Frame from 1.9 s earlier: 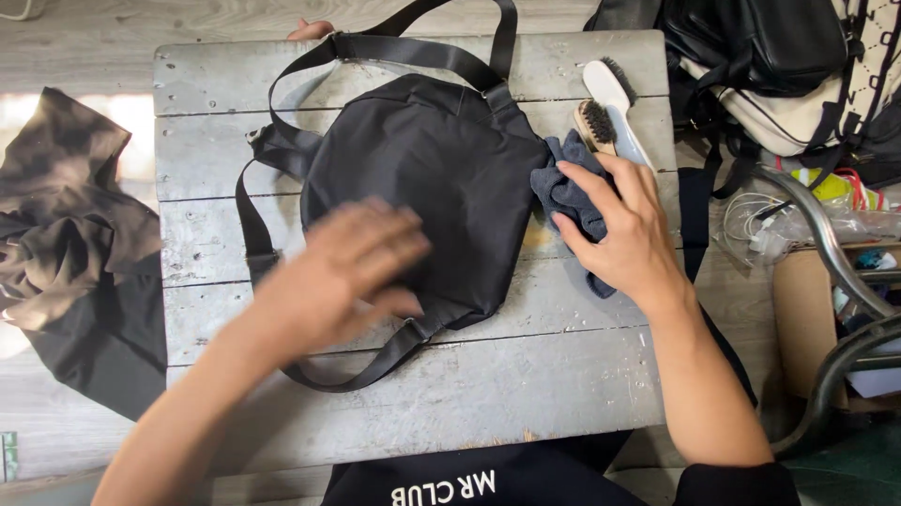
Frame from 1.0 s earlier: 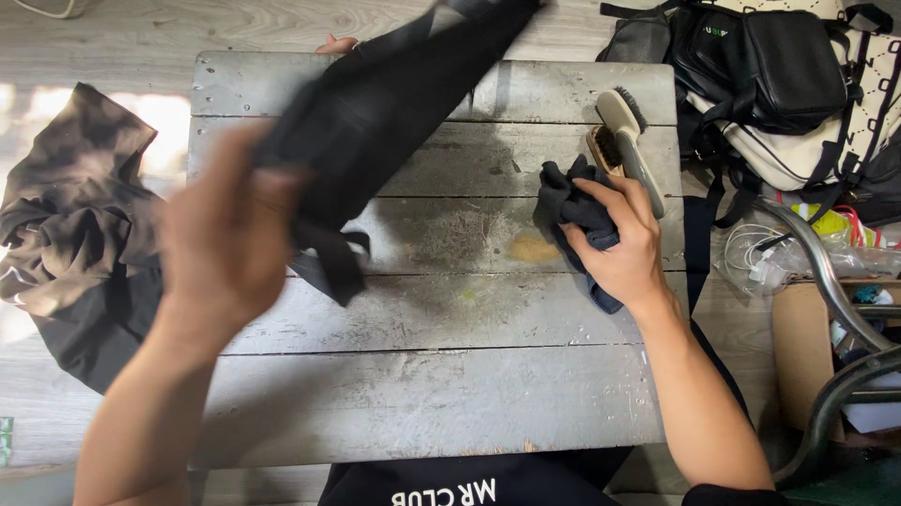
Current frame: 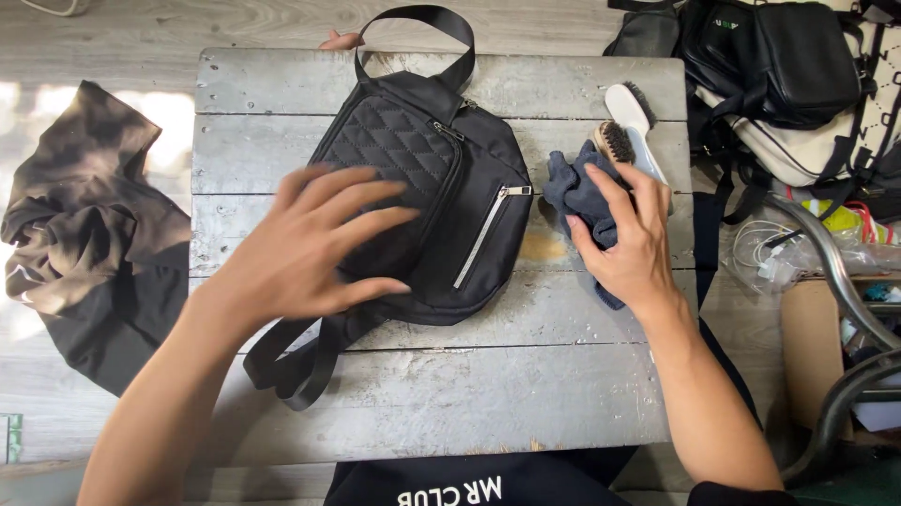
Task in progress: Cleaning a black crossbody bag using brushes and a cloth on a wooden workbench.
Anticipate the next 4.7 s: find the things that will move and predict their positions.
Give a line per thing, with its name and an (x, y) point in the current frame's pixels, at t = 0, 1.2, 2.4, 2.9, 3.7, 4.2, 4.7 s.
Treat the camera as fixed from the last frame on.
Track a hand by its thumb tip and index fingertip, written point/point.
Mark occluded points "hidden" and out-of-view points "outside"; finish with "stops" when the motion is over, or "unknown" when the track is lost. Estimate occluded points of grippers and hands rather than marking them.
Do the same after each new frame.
black quilted crossbody bag: (420, 204) (381, 197) (415, 209) stops
blue-grey cleaning cloth: (586, 208) (612, 227) (586, 343) (588, 336) stops
white and grey brush: (635, 134) (635, 134) (635, 134) (635, 134) (577, 166) (581, 190) (581, 190)
small wooden brush: (615, 146) (615, 146) (615, 146) (615, 146) (615, 146) (606, 154) (630, 164)
left hand: (407, 295)/(414, 215) (427, 211)/(397, 145) (394, 183)/(362, 212) (389, 174)/(394, 138) (367, 181)/(391, 140) (367, 181)/(391, 140) (369, 189)/(393, 137)
right hand: (574, 213)/(592, 170) (607, 214)/(630, 191) (571, 340)/(565, 322) (659, 169)/(689, 143) (590, 193)/(587, 189) (623, 170)/(631, 174) (650, 203)/(645, 190)

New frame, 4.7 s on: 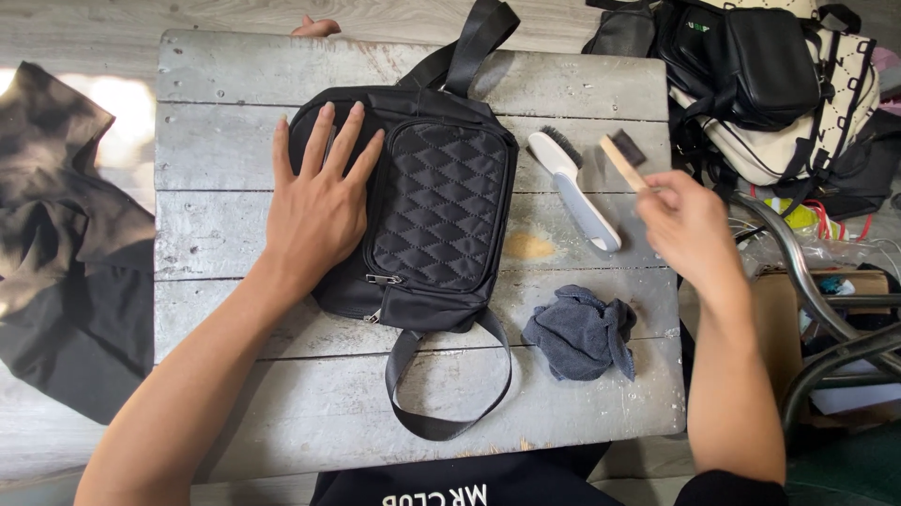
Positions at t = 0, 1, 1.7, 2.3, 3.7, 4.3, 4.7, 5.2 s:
blue-grey cleaning cloth: (580, 335) (700, 213) (613, 151) stops
small wooden brush: (628, 164) (800, 175) (462, 168) (436, 200) (436, 185) stops
left hand: (358, 187)/(383, 133) (357, 187)/(380, 133) (356, 189)/(379, 133) (357, 185)/(377, 145) (319, 142)/(331, 117) (315, 127)/(324, 109) (312, 146)/(283, 167) unknown
right hand: (641, 202)/(634, 189) (706, 199)/(771, 177) (500, 178)/(486, 160) (471, 213)/(463, 195) (461, 203)/(446, 176) stops

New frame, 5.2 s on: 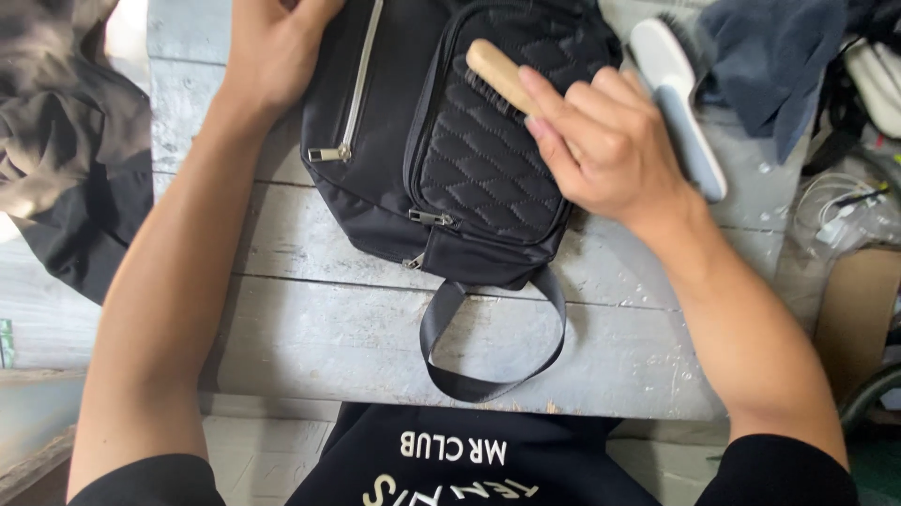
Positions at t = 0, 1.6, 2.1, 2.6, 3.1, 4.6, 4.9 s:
small wooden brush: (507, 80) (465, 169) (515, 72) (458, 194) (515, 84) (491, 117) (491, 120)
right hand: (534, 116)/(525, 69) (530, 154)/(467, 139) (530, 126)/(544, 135) (513, 174)/(459, 169) (544, 117)/(512, 90) (521, 131)/(489, 111) (520, 137)/(486, 116)

